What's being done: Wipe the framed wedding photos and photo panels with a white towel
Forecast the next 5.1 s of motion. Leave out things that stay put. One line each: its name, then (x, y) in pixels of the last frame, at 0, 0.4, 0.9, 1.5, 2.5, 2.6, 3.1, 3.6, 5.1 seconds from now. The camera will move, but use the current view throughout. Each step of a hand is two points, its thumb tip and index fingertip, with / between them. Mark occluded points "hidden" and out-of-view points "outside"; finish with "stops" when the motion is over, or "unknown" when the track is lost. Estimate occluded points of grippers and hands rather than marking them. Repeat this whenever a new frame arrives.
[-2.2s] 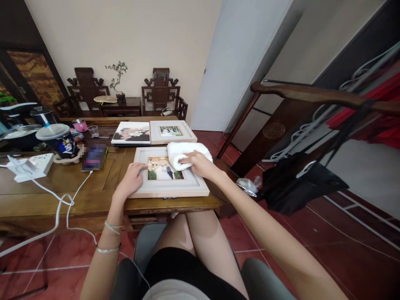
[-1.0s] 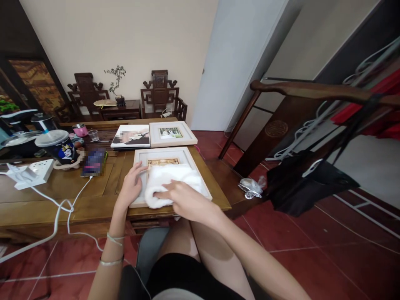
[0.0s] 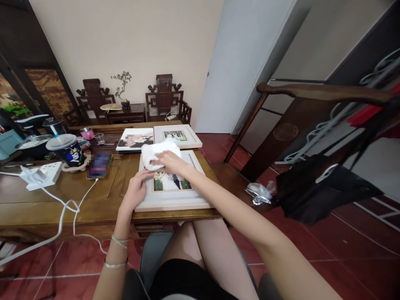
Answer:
white towel: (160, 153) (196, 151) (192, 156) (203, 180) (191, 157) (190, 153) (198, 187) (184, 155) (181, 168)
right hand: (162, 166)/(151, 162) (200, 159)/(186, 161) (192, 168)/(179, 162) (210, 196)/(190, 190) (194, 170)/(180, 165) (191, 165)/(179, 160) (206, 203)/(185, 199) (184, 168)/(171, 164) (188, 182)/(165, 177)

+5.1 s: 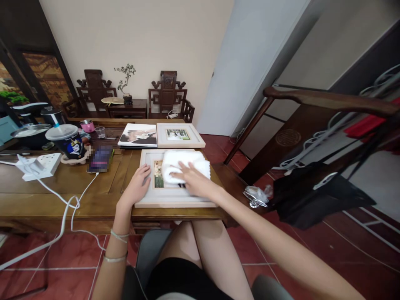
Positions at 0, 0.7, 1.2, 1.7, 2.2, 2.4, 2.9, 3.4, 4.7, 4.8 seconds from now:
white towel: (185, 167) (190, 192) (181, 151) (177, 186) (169, 164) (180, 182) (177, 181) (206, 179) (229, 185) (222, 178)
left hand: (151, 177)/(155, 170) (151, 177)/(154, 170) (151, 177)/(155, 169) (149, 176)/(155, 169) (149, 170)/(149, 158) (150, 171)/(151, 163) (150, 175)/(154, 168) stops
right hand: (192, 181)/(169, 175) (205, 207)/(172, 208) (186, 162)/(167, 158) (190, 202)/(161, 200) (167, 179)/(149, 177) (184, 195)/(163, 197) (172, 194)/(161, 197) (211, 194)/(186, 195) (232, 204)/(209, 202) (231, 195)/(207, 193)

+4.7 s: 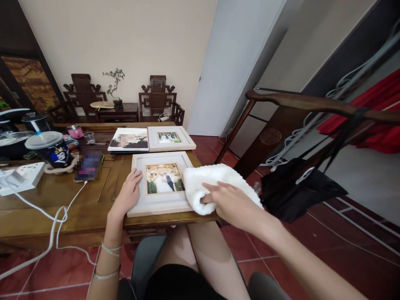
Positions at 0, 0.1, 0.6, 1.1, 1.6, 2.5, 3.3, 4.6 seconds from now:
white towel: (219, 187) (212, 180) (164, 147) (192, 152) (211, 187) (196, 175) (186, 172) (180, 162)
right hand: (223, 205)/(201, 205) (222, 196)/(199, 196) (163, 159)/(151, 155) (189, 160)/(180, 161) (221, 198)/(197, 202) (200, 181)/(178, 174) (188, 186)/(170, 180) (182, 177)/(165, 172)

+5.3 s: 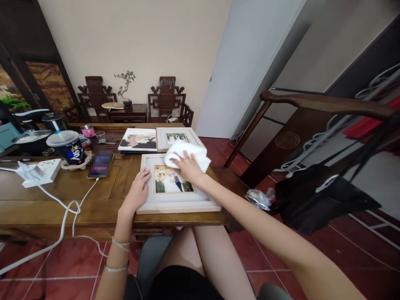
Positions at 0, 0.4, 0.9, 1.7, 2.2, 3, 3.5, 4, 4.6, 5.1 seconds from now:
white towel: (186, 156) (190, 184) (177, 157) (170, 164) (180, 187) (207, 187) (205, 192) (206, 161) (180, 153) (223, 185)
left hand: (147, 181)/(154, 174) (147, 182)/(154, 174) (147, 181)/(154, 174) (149, 177)/(150, 164) (150, 177)/(151, 168) (146, 182)/(151, 171) (149, 181)/(153, 172) stops
right hand: (181, 168)/(170, 160) (199, 200)/(173, 202) (178, 171)/(162, 166) (170, 178)/(153, 174) (182, 203)/(165, 204) (212, 201)/(191, 209) (206, 214)/(184, 211) (207, 172)/(192, 170) (176, 164)/(168, 163) (223, 197)/(211, 204)

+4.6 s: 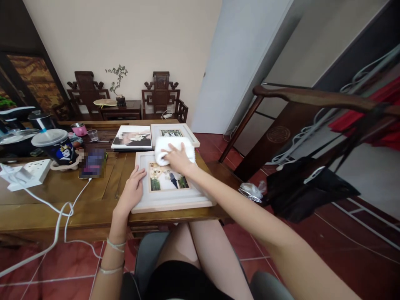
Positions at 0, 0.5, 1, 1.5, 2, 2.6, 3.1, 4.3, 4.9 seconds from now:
white towel: (174, 150) (217, 181) (197, 155) (201, 184) (184, 153) (194, 192) (180, 153) (175, 187) (164, 166)
left hand: (141, 179)/(148, 173) (141, 179)/(149, 173) (142, 180)/(149, 173) (142, 179)/(149, 172) (142, 179)/(149, 173) (142, 179)/(148, 172) (142, 179)/(148, 173) (144, 179)/(149, 171) (144, 173)/(144, 161)
right hand: (171, 161)/(162, 160) (217, 192)/(205, 200) (197, 165)/(184, 161) (204, 197)/(188, 201) (186, 166)/(170, 159) (202, 209)/(179, 212) (178, 167)/(165, 161) (183, 203)/(157, 206) (161, 184)/(145, 182)

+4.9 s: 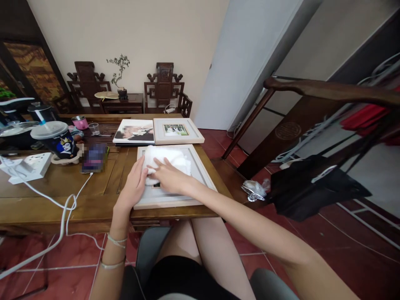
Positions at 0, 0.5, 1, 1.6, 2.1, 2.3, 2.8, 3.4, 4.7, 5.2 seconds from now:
white towel: (168, 162) (188, 184) (209, 182) (189, 187) (219, 165) (206, 151) (228, 184) (179, 142) (191, 145) (206, 184)
left hand: (146, 169)/(147, 156) (143, 176)/(150, 165) (143, 176)/(150, 166) (143, 175)/(152, 167) (143, 178)/(153, 170) (143, 177)/(152, 169) (143, 177)/(152, 168) (143, 178)/(153, 170) (143, 177)/(152, 168) (144, 176)/(151, 167)
right hand: (164, 180)/(147, 178) (195, 196)/(172, 206) (223, 198)/(197, 205) (197, 203)/(175, 209) (219, 180)/(203, 183) (204, 161)/(194, 163) (239, 206)/(209, 206) (177, 155)/(164, 151) (201, 155)/(182, 149) (211, 196)/(187, 198)

